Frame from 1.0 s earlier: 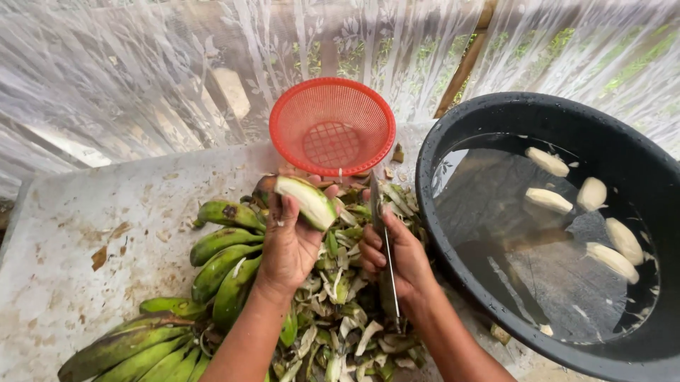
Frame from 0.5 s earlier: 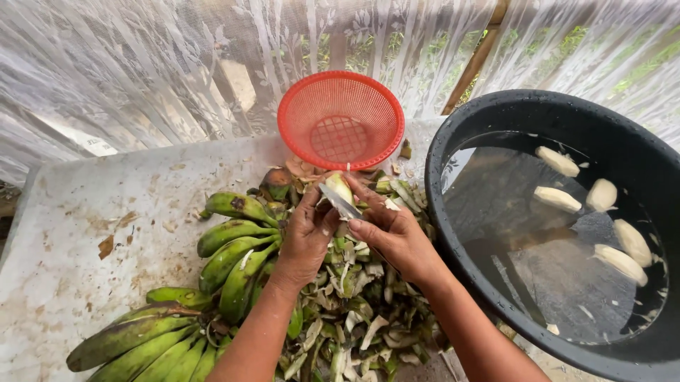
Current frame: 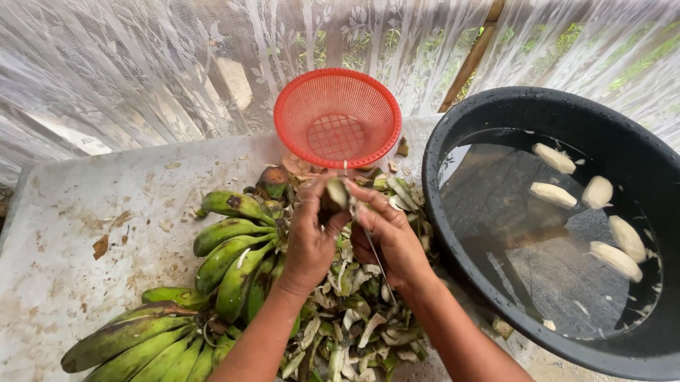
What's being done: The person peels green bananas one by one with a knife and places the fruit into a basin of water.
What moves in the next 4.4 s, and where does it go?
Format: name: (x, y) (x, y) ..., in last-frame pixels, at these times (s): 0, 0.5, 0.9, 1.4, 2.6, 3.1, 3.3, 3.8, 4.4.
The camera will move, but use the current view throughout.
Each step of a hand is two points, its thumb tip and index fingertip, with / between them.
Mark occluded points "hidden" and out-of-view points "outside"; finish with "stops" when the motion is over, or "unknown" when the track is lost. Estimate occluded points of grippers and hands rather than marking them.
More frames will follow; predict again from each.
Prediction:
partly peeled green banana: (335, 196) (309, 190) (314, 197) (317, 197) (316, 205) (324, 205) (326, 198) (335, 200) (340, 200)
kitchen knife: (371, 244) (394, 236) (349, 216) (339, 231) (334, 246) (346, 231) (351, 217) (369, 253) (377, 250)
left hand: (352, 212)/(335, 173) (292, 186)/(306, 165) (292, 183)/(314, 170) (297, 185)/(319, 175) (294, 192)/(320, 181) (301, 191)/(318, 175) (307, 191)/(313, 169) (344, 216)/(328, 183) (344, 211)/(333, 181)
right hand: (363, 206)/(352, 190) (395, 209)/(373, 196) (350, 242)/(366, 197) (340, 252)/(337, 209) (335, 262)/(330, 215) (352, 247)/(345, 206) (356, 237)/(352, 199) (368, 226)/(360, 205) (372, 223)/(363, 200)

